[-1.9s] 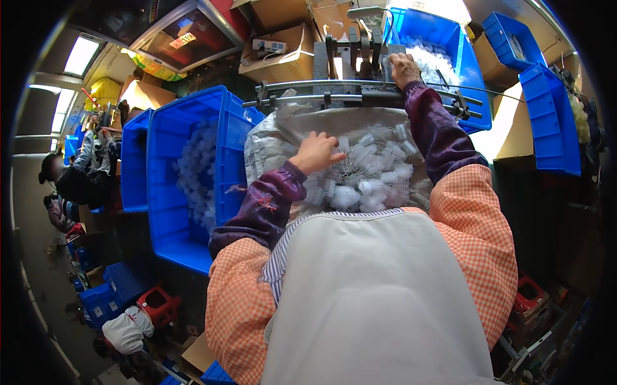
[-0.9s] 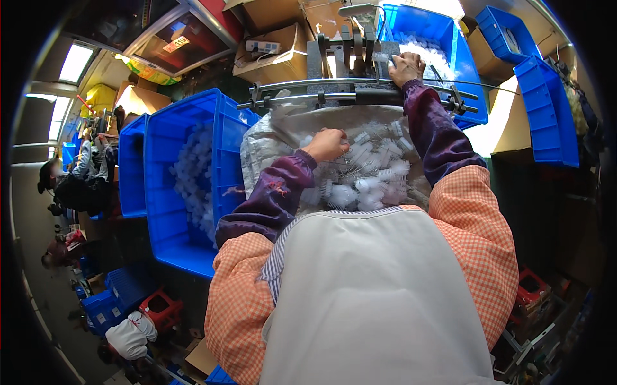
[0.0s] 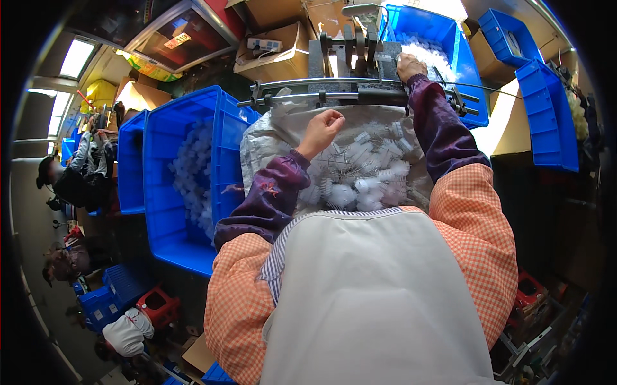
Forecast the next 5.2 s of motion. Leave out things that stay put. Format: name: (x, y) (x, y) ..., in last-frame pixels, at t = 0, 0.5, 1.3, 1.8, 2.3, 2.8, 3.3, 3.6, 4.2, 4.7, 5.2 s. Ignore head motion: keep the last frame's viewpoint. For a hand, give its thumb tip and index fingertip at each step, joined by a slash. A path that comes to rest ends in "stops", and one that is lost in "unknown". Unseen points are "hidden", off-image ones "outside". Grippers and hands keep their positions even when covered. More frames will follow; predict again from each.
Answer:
small white wire-stem brush: (339, 121) (342, 121) (386, 66) (380, 58) (379, 58) (377, 59) (378, 61) (406, 52) hidden hidden hidden
small white wire-stem brush: hidden hidden hidden hidden hidden hidden (346, 121) (351, 112) (386, 65) (378, 58) (379, 58)
left hand: (342, 120)/(340, 120) (340, 118)/(344, 116) (344, 136)/(338, 125) (337, 151)/(335, 150) (338, 138)/(338, 134) (342, 141)/(345, 133) (344, 123)/(348, 116) (350, 112)/(349, 105) (335, 123)/(325, 114) (318, 143)/(316, 132) (318, 137)/(321, 129)
right hand: (399, 63)/(400, 58) (428, 68)/(434, 54) (388, 66)/(386, 60) (385, 59)/(385, 55) (384, 59)/(383, 53) (383, 65)/(387, 61) (382, 66)/(386, 61) (407, 59)/(410, 54) (387, 64)/(387, 61) (383, 59)/(380, 55) (386, 65)/(391, 61)

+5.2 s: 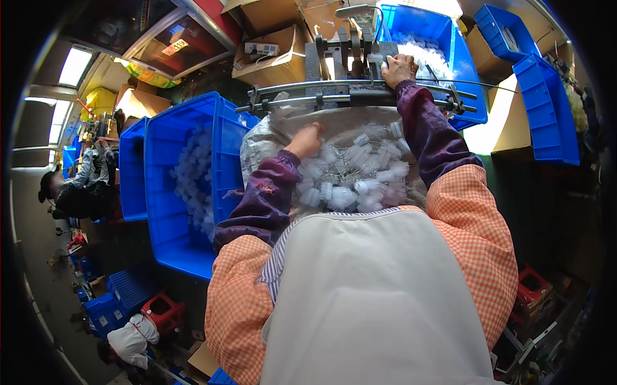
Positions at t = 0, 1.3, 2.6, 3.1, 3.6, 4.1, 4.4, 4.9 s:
small white wire-stem brush: hidden (365, 104) (371, 59) (384, 63) hidden hidden hidden hidden
small white wire-stem brush: hidden hidden hidden (322, 124) (350, 109) (351, 116) (368, 127) (357, 127)
left hand: (317, 139)/(320, 131) (358, 107)/(358, 100) (315, 133)/(316, 126) (322, 120)/(319, 115) (346, 110)/(345, 106) (343, 117)/(344, 115) (302, 136)/(300, 133) (304, 144)/(306, 134)
right hand: (383, 66)/(388, 61) (368, 101)/(358, 91) (377, 66)/(382, 61) (384, 66)/(388, 61) (405, 70)/(405, 57) (360, 118)/(353, 115) (374, 124)/(367, 120) (362, 131)/(356, 128)

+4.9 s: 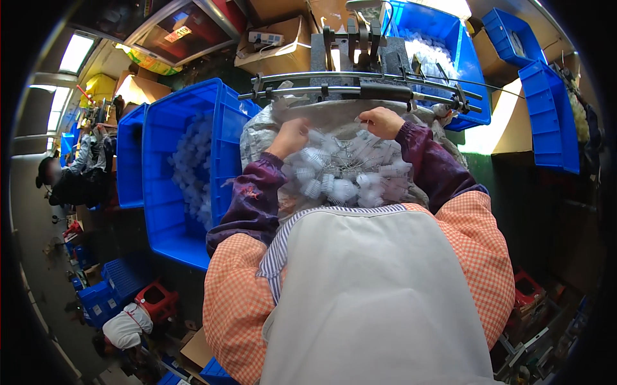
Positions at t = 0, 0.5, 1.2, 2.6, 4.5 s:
small white wire-stem brush: (361, 119) (344, 120) (384, 53) (371, 55) hidden
small white wire-stem brush: hidden hidden hidden (332, 116) (388, 54)
left hand: (306, 134)/(308, 124) (336, 112)/(335, 105) (319, 143)/(316, 138) (323, 114)/(328, 108) (343, 127)/(350, 116)
right hand: (366, 124)/(360, 120) (344, 124)/(333, 110) (390, 54)/(389, 50) (372, 57)/(376, 54) (393, 59)/(399, 54)

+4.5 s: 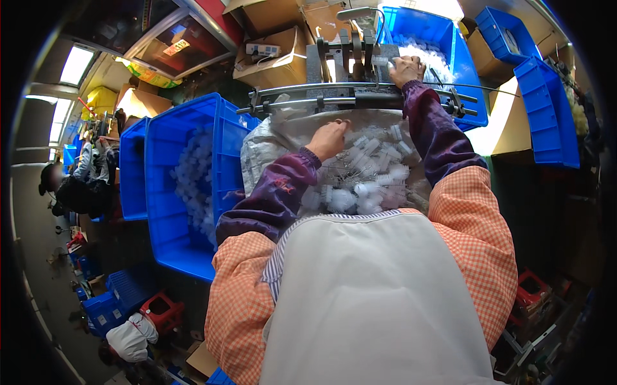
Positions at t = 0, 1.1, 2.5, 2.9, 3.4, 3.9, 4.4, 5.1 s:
small white wire-stem brush: (382, 62) (413, 47) hidden hidden hidden hidden hidden hidden
small white wire-stem brush: hidden (362, 114) (379, 61) (364, 64) (397, 61) hidden hidden hidden
small white wire-stem brush: hidden hidden hidden (348, 145) (353, 132) (361, 112) (381, 64) (378, 61)
left hand: (341, 138)/(347, 126) (357, 115)/(355, 108) (344, 156)/(351, 146) (342, 145)/(348, 137) (344, 137)/(354, 124) (362, 123)/(363, 116) (307, 151)/(288, 156) (328, 156)/(318, 156)
right hand: (388, 66)/(393, 61) (420, 58)/(422, 51) (388, 69)/(393, 62) (365, 67)/(370, 63) (397, 65)/(397, 59) (380, 96)/(373, 87) (387, 64)/(384, 60) (384, 63)/(381, 58)

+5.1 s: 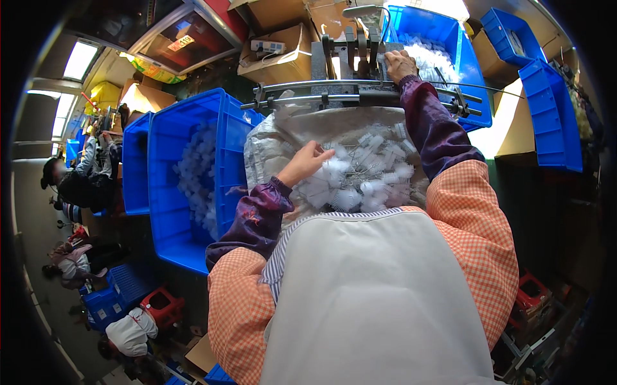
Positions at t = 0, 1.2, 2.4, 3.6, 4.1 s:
small white wire-stem brush: hidden (331, 126) (386, 64) (382, 59) (380, 63)
small white wire-stem brush: hidden hidden hidden (336, 148) (320, 132)
left hand: (332, 153)/(321, 153) (334, 124)/(331, 122) (337, 169)/(335, 151) (329, 144)/(327, 139) (313, 127)/(312, 125)

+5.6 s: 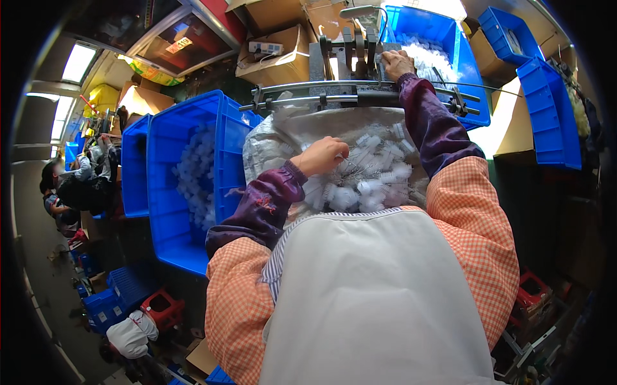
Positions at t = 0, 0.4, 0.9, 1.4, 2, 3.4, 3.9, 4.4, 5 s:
small white wire-stem brush: (380, 60) (379, 60) (379, 60) (379, 62) (421, 62) hidden hidden hidden hidden
small white wire-stem brush: hidden hidden (351, 141) (347, 133) (361, 122) (385, 62) (381, 59) (384, 59) (376, 62)
small white wire-stem brush: hidden hidden hidden hidden hidden (319, 162) (327, 159) (335, 145) (334, 132)
left hand: (339, 160)/(344, 156) (340, 155)/(345, 154) (348, 143)/(354, 139) (343, 135)/(348, 127) (359, 126)/(360, 119) (322, 171)/(311, 152) (337, 164)/(333, 153) (342, 147)/(337, 136) (333, 129)/(332, 125)
right hand: (382, 59)/(382, 57) (380, 60)/(381, 56) (386, 68)/(392, 62) (382, 67)/(385, 62) (422, 61)/(423, 57) (389, 61)/(387, 56) (382, 59)/(383, 56) (392, 66)/(397, 61) (379, 67)/(382, 61)

